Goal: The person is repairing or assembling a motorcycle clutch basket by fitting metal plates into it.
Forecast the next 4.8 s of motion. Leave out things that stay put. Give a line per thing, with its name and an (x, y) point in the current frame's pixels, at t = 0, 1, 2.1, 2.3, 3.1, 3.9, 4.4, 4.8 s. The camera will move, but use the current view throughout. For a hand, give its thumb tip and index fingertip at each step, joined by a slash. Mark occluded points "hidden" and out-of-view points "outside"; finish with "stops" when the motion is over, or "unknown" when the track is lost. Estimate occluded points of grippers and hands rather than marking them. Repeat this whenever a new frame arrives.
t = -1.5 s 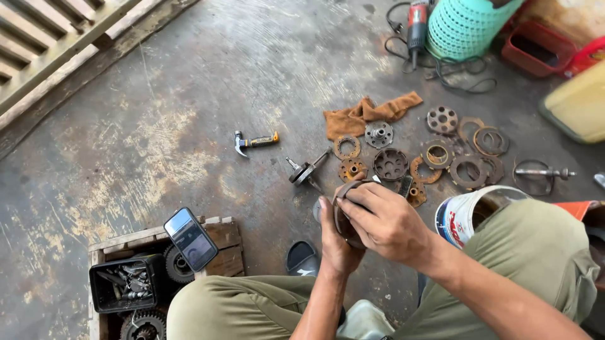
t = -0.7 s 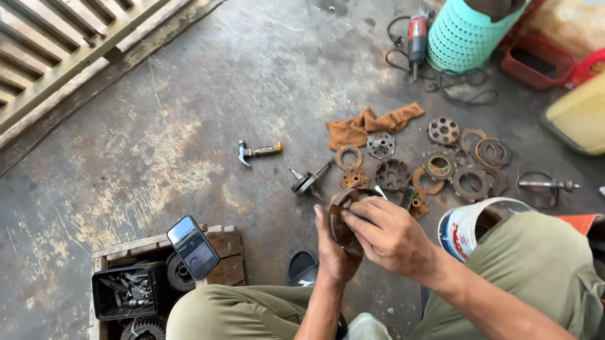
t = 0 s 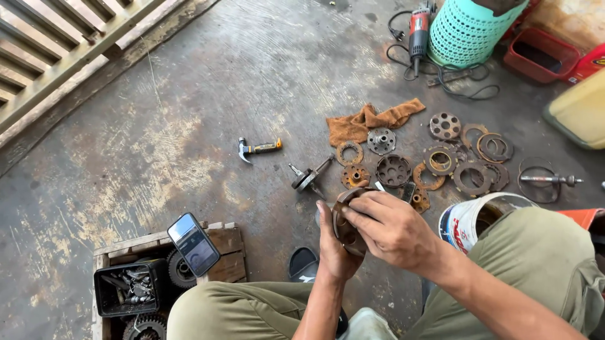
left hand: (310, 200)/(363, 190) (317, 199)/(366, 189) (323, 205)/(366, 188) (325, 205)/(366, 189) (320, 204)/(352, 186) (325, 201)/(355, 185) (322, 203)/(359, 189) (318, 201)/(368, 186)
right hand: (349, 217)/(343, 212) (352, 214)/(341, 208) (353, 209)/(345, 203) (353, 211)/(344, 202) (350, 221)/(340, 213) (345, 224)/(337, 215) (354, 212)/(348, 204) (405, 194)/(402, 179)

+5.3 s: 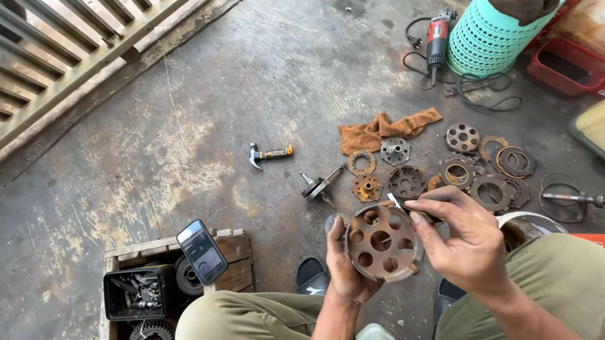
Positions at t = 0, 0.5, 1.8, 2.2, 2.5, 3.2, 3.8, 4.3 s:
small folded piece of sandpaper: (418, 211) (378, 233) hidden hidden hidden hidden hidden hidden
left hand: (337, 218)/(385, 203) (341, 215)/(383, 208) (347, 212)/(385, 215) (346, 214)/(382, 218) (345, 212)/(383, 215) stops
right hand: (415, 222)/(413, 204) (374, 245)/(363, 233) (377, 234)/(368, 239) (378, 239)/(367, 243) (369, 250)/(359, 253) (384, 233)/(372, 236) (384, 232)/(370, 236) (371, 246)/(358, 250)

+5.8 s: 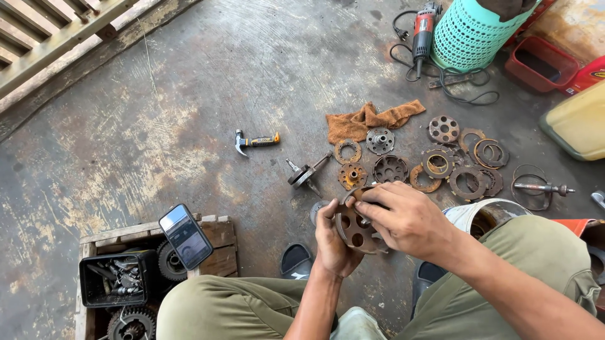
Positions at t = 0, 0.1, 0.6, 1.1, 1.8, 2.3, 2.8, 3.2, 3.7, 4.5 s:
small folded piece of sandpaper: (363, 212) (362, 213) hidden hidden hidden hidden hidden hidden (356, 201) (358, 195)
left hand: (329, 197)/(358, 197) (329, 196)/(356, 196) (332, 193)/(364, 196) (332, 193)/(368, 196) (330, 193)/(369, 197) (331, 199)/(369, 203) (325, 195)/(367, 198) (330, 194)/(373, 197) stops
right hand: (367, 209)/(355, 205) (368, 211)/(357, 205) (365, 211)/(351, 212) (359, 228)/(348, 224) (356, 215)/(347, 207) (356, 217)/(347, 210) (354, 219)/(346, 215) (355, 218)/(343, 215) (363, 208)/(353, 207) (362, 204)/(353, 198)

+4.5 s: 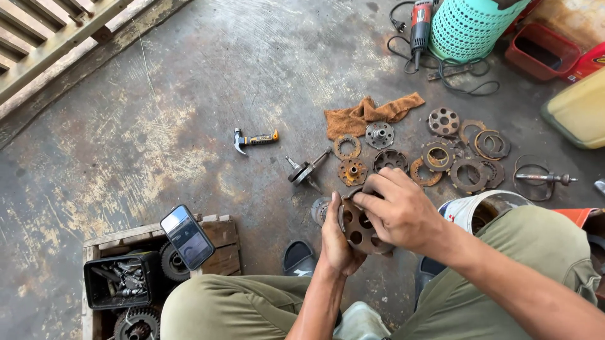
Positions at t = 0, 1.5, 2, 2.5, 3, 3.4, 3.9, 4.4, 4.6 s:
left hand: (330, 194)/(371, 194) (323, 189)/(358, 192) (329, 194)/(364, 199) (328, 191)/(360, 198) (322, 188)/(356, 192) (324, 190)/(363, 195) (320, 194)/(361, 195) (315, 187)/(356, 187) (318, 196)/(360, 195)
right hand: (359, 201)/(350, 196) (356, 215)/(350, 214) (356, 206)/(348, 206) (351, 210)/(344, 208) (359, 212)/(348, 213) (349, 212)/(342, 209) (353, 211)/(344, 209) stops

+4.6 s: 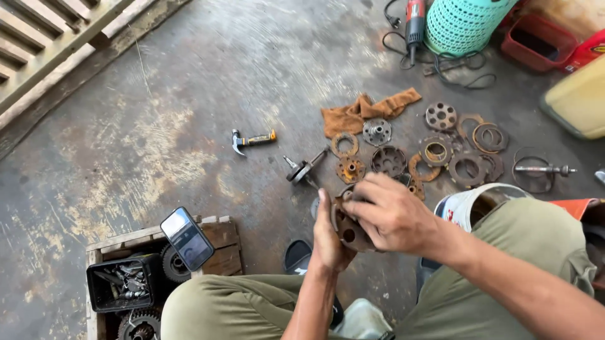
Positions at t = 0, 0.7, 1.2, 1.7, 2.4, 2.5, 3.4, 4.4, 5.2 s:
small folded piece of sandpaper: hidden hidden hidden hidden hidden (352, 196) hidden (400, 176) (366, 205)
left hand: (317, 195)/(359, 192) (318, 189)/(364, 186) (318, 191)/(366, 191) (321, 190)/(367, 193) (324, 196)/(361, 199) (325, 191)/(369, 198) (330, 192)/(370, 198) (323, 194)/(384, 191) (321, 197)/(350, 183)
right hand: (354, 209)/(347, 208) (352, 211)/(345, 210) (356, 211)/(351, 210) (354, 207)/(342, 207) (350, 213)/(334, 209) (359, 200)/(346, 196) (356, 204)/(349, 205) (392, 181)/(389, 169) (369, 210)/(357, 197)

